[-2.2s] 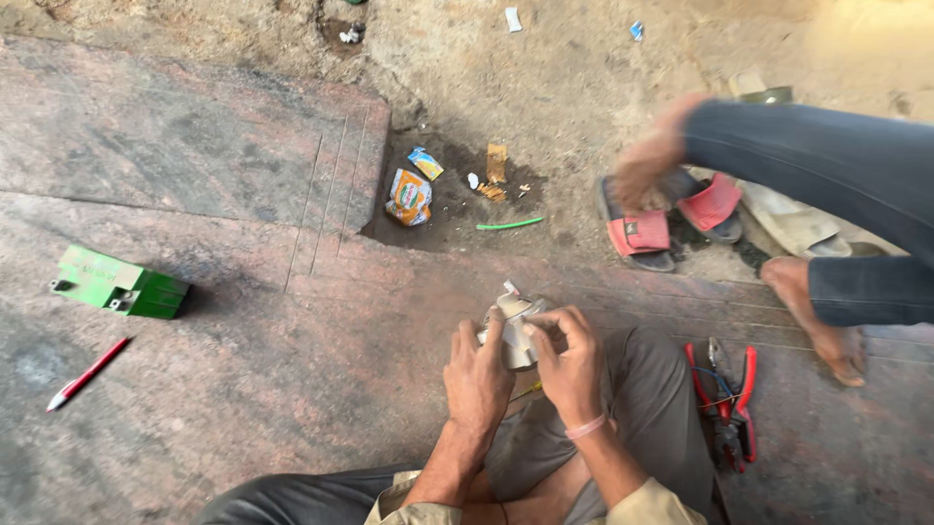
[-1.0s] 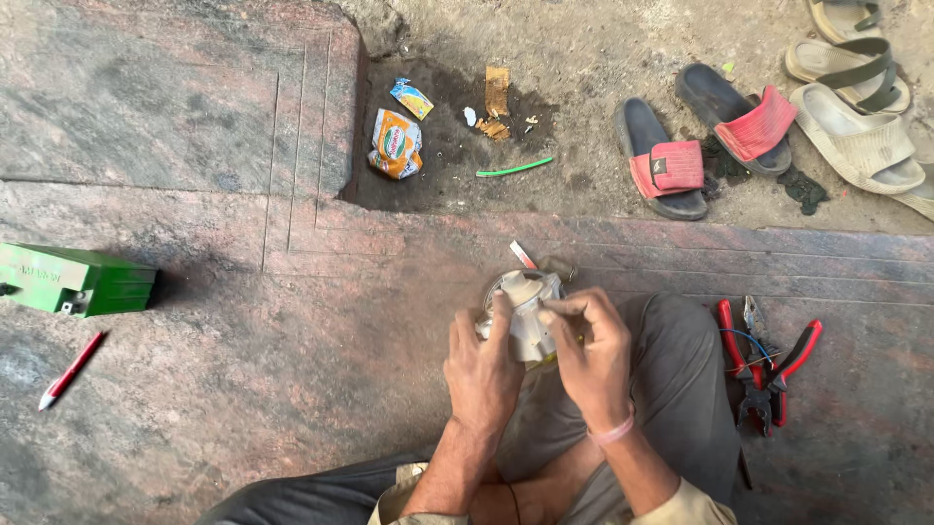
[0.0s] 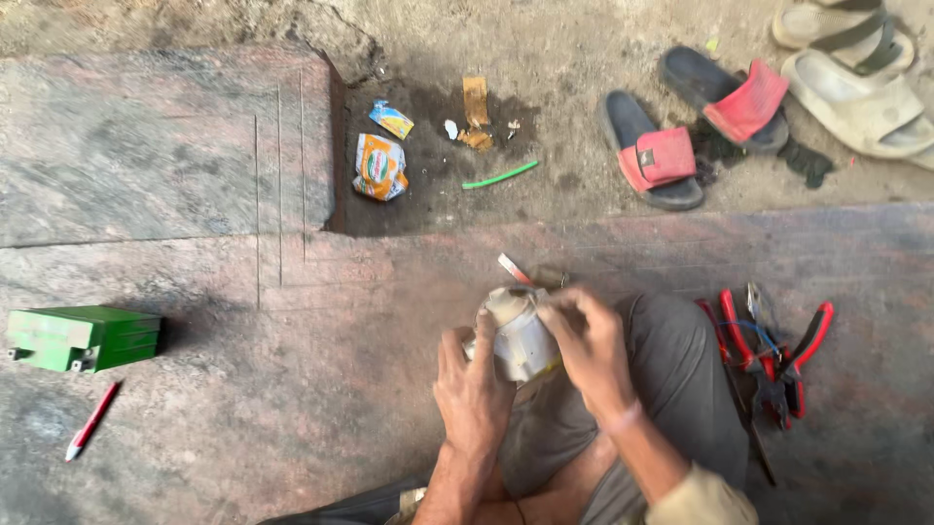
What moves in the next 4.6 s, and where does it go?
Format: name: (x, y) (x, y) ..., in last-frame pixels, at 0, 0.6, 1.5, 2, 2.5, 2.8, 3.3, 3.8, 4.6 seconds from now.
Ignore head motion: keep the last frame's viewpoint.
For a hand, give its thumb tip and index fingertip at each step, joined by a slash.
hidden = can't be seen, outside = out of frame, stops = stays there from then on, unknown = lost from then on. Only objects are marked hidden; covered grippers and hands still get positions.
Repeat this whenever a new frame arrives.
silver metal motor housing: (517, 334) (515, 335) (514, 328) (521, 319) (514, 311) (508, 305) (506, 279) (503, 271) (504, 308)
small piece of sandpaper: (539, 300) (542, 321) (535, 349) (533, 348) (527, 322) hidden hidden hidden hidden
left hand: (492, 363)/(485, 310) (497, 374)/(481, 316) (496, 359)/(482, 309) (501, 353)/(489, 302) (493, 340)/(483, 295) (494, 326)/(480, 278) (486, 273)/(476, 232) (481, 266)/(464, 218) (505, 334)/(486, 282)
right hand: (542, 315)/(542, 314) (542, 339)/(542, 332) (533, 343)/(545, 345) (531, 352)/(542, 349) (523, 328)/(538, 324) (513, 319)/(532, 314) (503, 290)/(523, 275) (481, 264)/(486, 235) (508, 299)/(521, 285)

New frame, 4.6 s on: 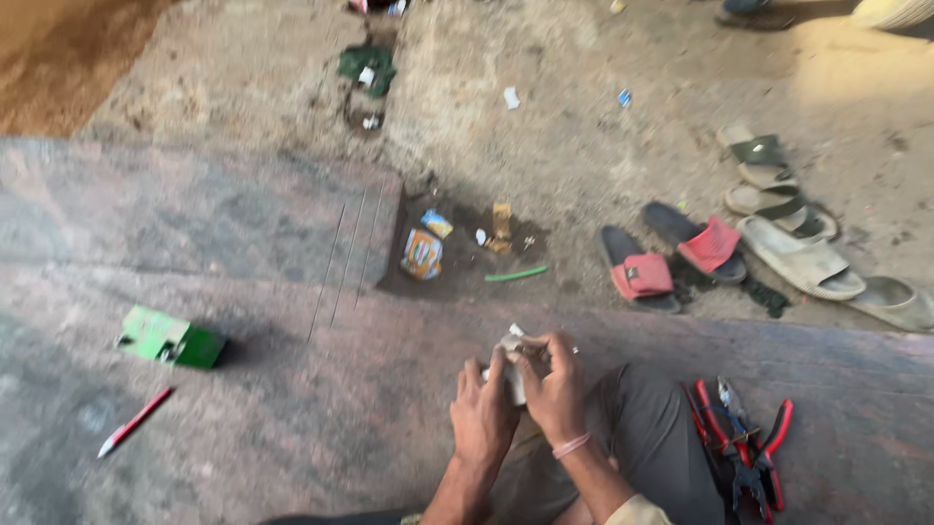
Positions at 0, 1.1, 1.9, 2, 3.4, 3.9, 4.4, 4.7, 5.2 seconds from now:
silver metal motor housing: (509, 372) (538, 381) (546, 385) (549, 385) (547, 373) (544, 370) stops
small piece of sandpaper: hidden (562, 380) (553, 379) (555, 379) (553, 363) (550, 358) (563, 367) stops
left hand: (508, 397)/(497, 346) (521, 426)/(512, 359) (533, 429)/(517, 374) (536, 431)/(520, 378) (541, 409)/(520, 362) (540, 406)/(518, 361) stops
right hand: (514, 356)/(527, 346) (567, 392)/(571, 375) (560, 390)/(566, 382) (562, 389)/(568, 385) (550, 375)/(557, 340) (548, 373)/(552, 337) (570, 332)/(576, 318) (583, 369)/(587, 355) (563, 375)/(567, 362)

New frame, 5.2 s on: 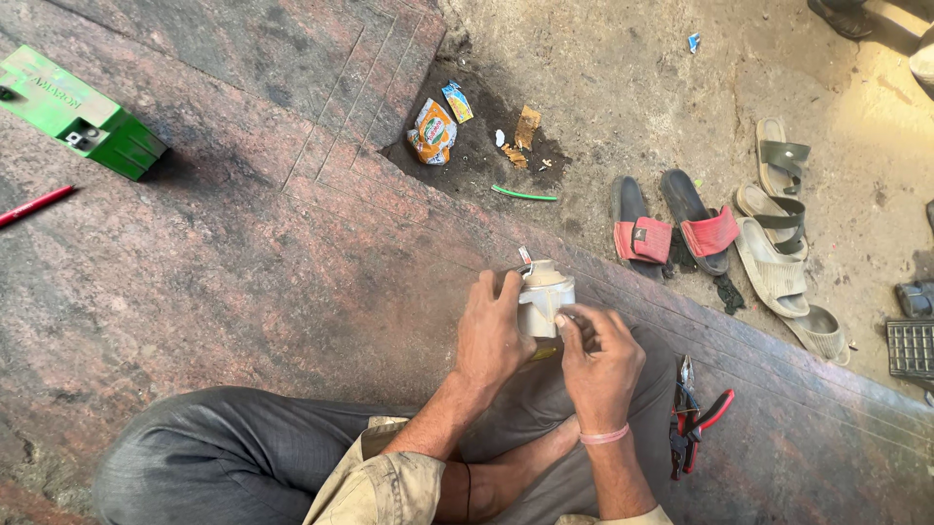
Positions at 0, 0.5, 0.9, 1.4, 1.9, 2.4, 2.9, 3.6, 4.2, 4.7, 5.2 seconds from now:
silver metal motor housing: (543, 300) (545, 303) (546, 302) (540, 307) (542, 306) (538, 310) (539, 313) (538, 309) (537, 307) (534, 314) (526, 315)
small piece of sandpaper: (568, 314) (565, 305) (564, 304) (547, 292) (539, 289) (515, 289) (507, 288) (531, 290) (541, 295) (527, 276) (500, 285)
right hand: (562, 317)/(571, 306) (564, 301)/(574, 300) (565, 302)/(577, 302) (554, 300)/(565, 297) (540, 301)/(552, 280) (523, 302)/(539, 277) (517, 303)/(529, 285) (534, 308)/(536, 282) (536, 308)/(548, 281) (529, 297)/(543, 274) (544, 292)/(535, 264)

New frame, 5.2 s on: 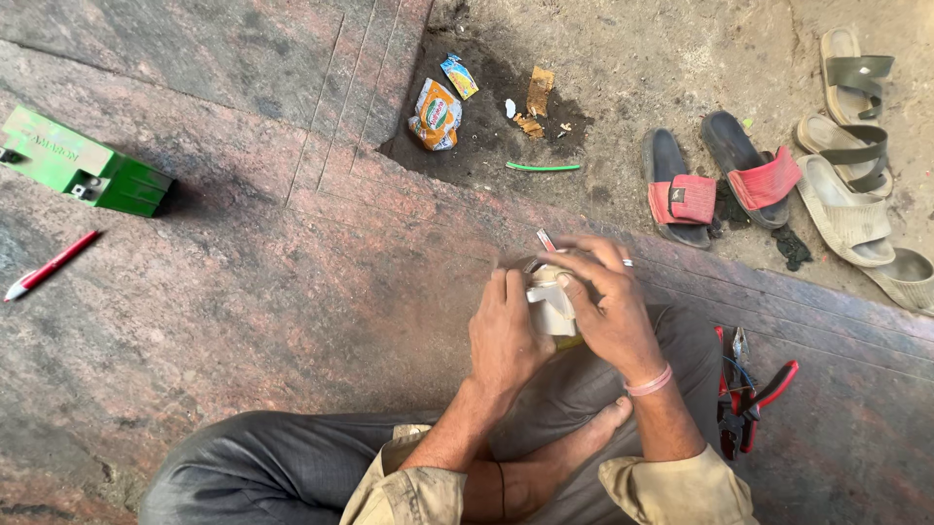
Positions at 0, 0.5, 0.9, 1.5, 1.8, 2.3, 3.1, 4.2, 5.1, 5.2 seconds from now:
silver metal motor housing: (552, 303) (562, 309) (569, 331) (570, 338) (563, 337) (558, 308) (527, 294) (547, 298) (537, 301) (539, 310)
small piece of sandpaper: (520, 276) (492, 287) (492, 287) (484, 295) (481, 280) (627, 265) (589, 254) (592, 268) (582, 323) (571, 315)
left hand: (538, 323)/(522, 284) (548, 338)/(512, 295) (549, 357)/(519, 318) (557, 355)/(519, 325) (548, 365)/(507, 319) (539, 343)/(510, 301) (506, 314)/(487, 259) (556, 314)/(533, 283) (556, 331)/(537, 303) (559, 335)/(540, 310)
right hand: (566, 281)/(553, 252) (553, 230)/(552, 221) (564, 254)/(563, 246) (505, 301)/(481, 314) (491, 306)/(486, 299) (630, 255)/(637, 243) (577, 260)/(571, 247) (583, 269)/(589, 254) (572, 324)/(572, 310) (565, 322)/(568, 308)

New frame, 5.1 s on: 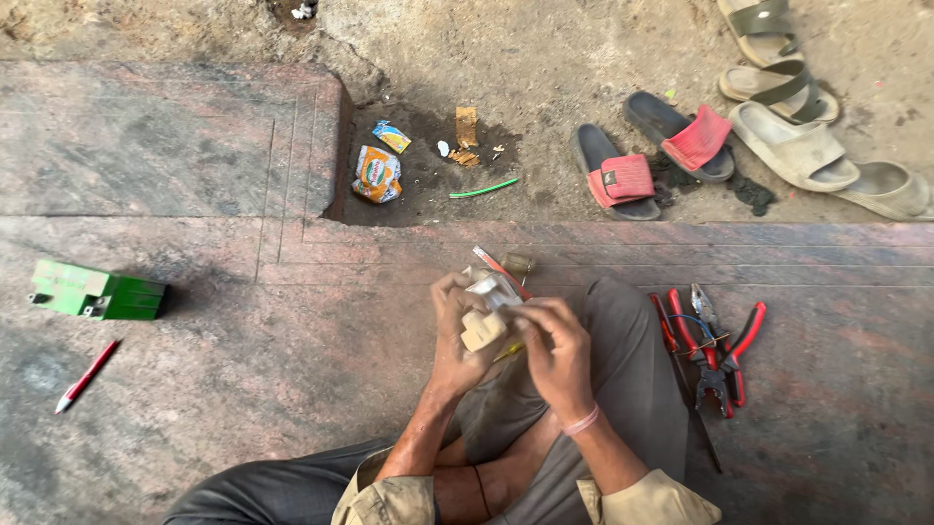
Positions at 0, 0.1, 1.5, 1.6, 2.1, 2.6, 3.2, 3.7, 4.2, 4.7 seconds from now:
silver metal motor housing: (486, 306) (487, 314) (484, 321) stops
left hand: (512, 329)/(484, 309) (514, 332)/(486, 313) (512, 345)/(480, 300) (512, 339)/(484, 302) (514, 351)/(486, 307) stops
right hand: (519, 319)/(515, 305) (518, 319)/(516, 306) (505, 325)/(517, 315) (504, 326)/(517, 314) (510, 322)/(529, 319) (508, 327)/(529, 323) (500, 320)/(527, 314) (500, 324)/(519, 316) (513, 323)/(525, 317) (509, 326)/(527, 327)

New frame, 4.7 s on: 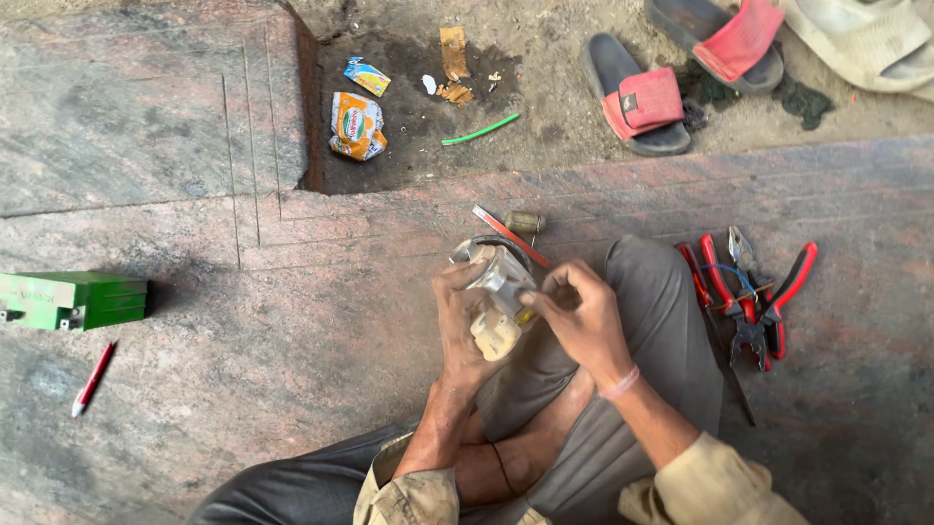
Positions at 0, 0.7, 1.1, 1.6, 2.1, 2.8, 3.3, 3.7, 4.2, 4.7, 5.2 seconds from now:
small piece of sandpaper: (522, 295) (507, 285) (516, 297) (511, 302) (497, 287) (500, 284) (500, 284) (500, 283) (497, 296) (504, 305) (504, 305)
right hand: (520, 294)/(541, 294) (512, 289)/(541, 289) (514, 293)/(547, 292) (507, 299)/(540, 300) (504, 296)/(534, 298) (506, 291)/(539, 292) (507, 292)/(537, 292) (508, 291)/(534, 288) (502, 300)/(533, 301) stops

